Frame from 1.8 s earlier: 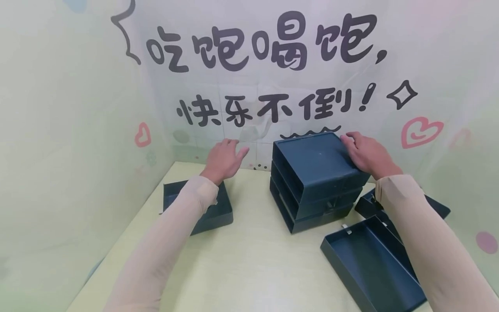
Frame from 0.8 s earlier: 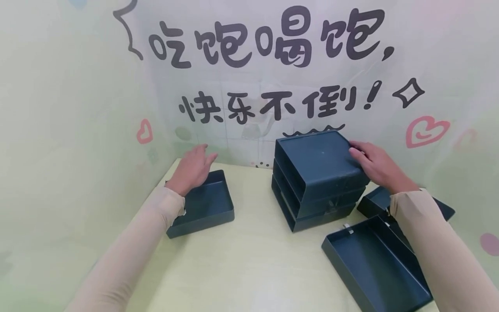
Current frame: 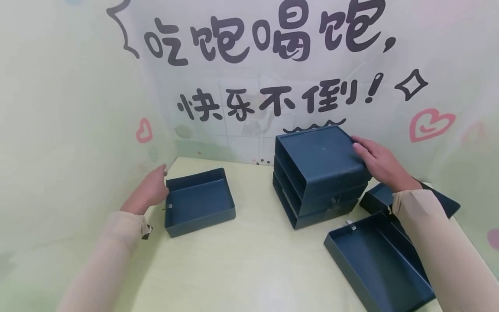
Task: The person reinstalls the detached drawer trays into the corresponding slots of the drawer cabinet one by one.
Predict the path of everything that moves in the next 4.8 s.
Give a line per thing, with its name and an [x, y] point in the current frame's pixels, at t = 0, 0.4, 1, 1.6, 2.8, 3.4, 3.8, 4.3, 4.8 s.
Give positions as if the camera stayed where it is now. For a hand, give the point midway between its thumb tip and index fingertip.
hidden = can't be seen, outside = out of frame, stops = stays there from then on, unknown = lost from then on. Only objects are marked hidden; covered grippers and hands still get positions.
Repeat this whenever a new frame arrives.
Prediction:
dark blue drawer tray: [200, 203] [200, 203] [200, 203] [198, 202] [204, 201] [204, 200] [209, 202] [216, 201] [226, 199]
left hand: [157, 175] [147, 190] [158, 210] [159, 208] [164, 209] [165, 206] [169, 205] [176, 203] [185, 200]

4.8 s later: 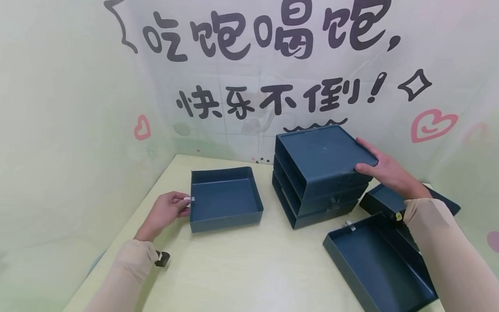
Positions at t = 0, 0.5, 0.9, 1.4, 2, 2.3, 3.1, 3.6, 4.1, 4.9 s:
dark blue drawer tray: [225, 199] [232, 200] [238, 201] [244, 202] [249, 203] [251, 203] [251, 204] [253, 206] [255, 206] [259, 207]
left hand: [183, 199] [190, 200] [196, 201] [201, 203] [205, 204] [208, 204] [208, 205] [209, 206] [212, 206] [217, 209]

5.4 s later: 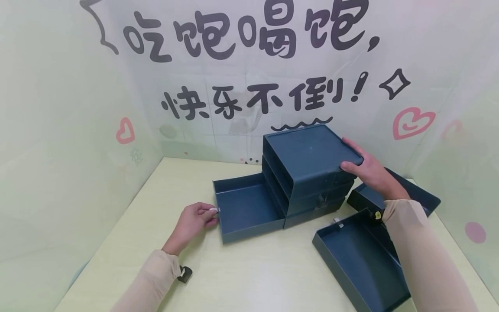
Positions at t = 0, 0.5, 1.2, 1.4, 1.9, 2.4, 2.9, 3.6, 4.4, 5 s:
dark blue drawer tray: [251, 207] [253, 207] [256, 204] [257, 204] [259, 204] [261, 205] [263, 206] [266, 202] stops
left hand: [209, 210] [211, 208] [218, 206] [220, 205] [228, 206] [233, 207] [235, 206] [239, 204] [244, 202] [248, 202]

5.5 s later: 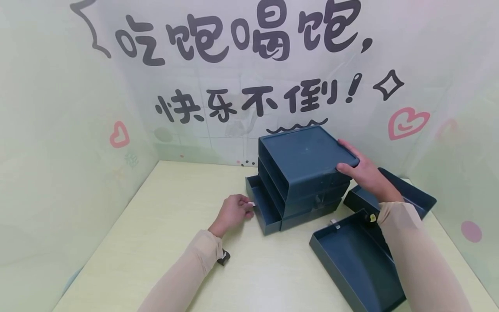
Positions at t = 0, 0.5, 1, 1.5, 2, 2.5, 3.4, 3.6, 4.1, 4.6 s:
left hand: [245, 204] [250, 202] [255, 201] [259, 201] [259, 200] [260, 200] [247, 156] [247, 148] [252, 130] [259, 132]
right hand: [331, 151] [331, 149] [331, 149] [331, 150] [332, 150] [332, 150] [335, 152] [341, 156] [347, 186] [342, 204]

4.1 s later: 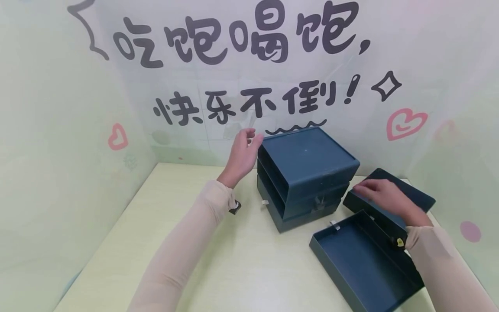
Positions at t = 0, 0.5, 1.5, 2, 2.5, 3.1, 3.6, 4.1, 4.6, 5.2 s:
dark blue drawer tray: [364, 259] [364, 259] [364, 259] [363, 260] [359, 261] [354, 258] [350, 256] [341, 250] [333, 247] [331, 246]
left hand: [251, 132] [258, 134] [258, 139] [250, 143] [242, 147] [233, 150] [225, 152] [218, 152] [211, 153] [208, 146]
right hand: [346, 188] [341, 206] [343, 214] [343, 214] [342, 214] [341, 212] [340, 212] [341, 212] [340, 211] [337, 204]

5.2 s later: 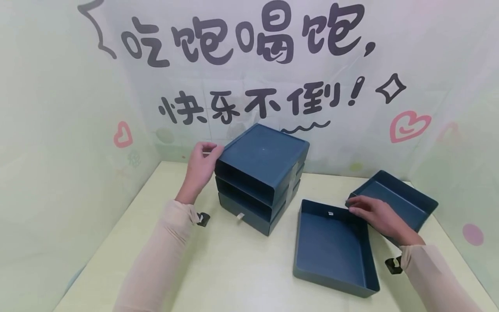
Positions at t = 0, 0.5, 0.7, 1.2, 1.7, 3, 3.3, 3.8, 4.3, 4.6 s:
dark blue drawer tray: [334, 247] [334, 247] [334, 247] [334, 247] [334, 246] [324, 241] [322, 239] [317, 238] [313, 236] [310, 234]
left hand: [212, 145] [220, 137] [225, 136] [230, 139] [230, 140] [218, 145] [215, 145] [210, 148] [207, 152] [204, 153]

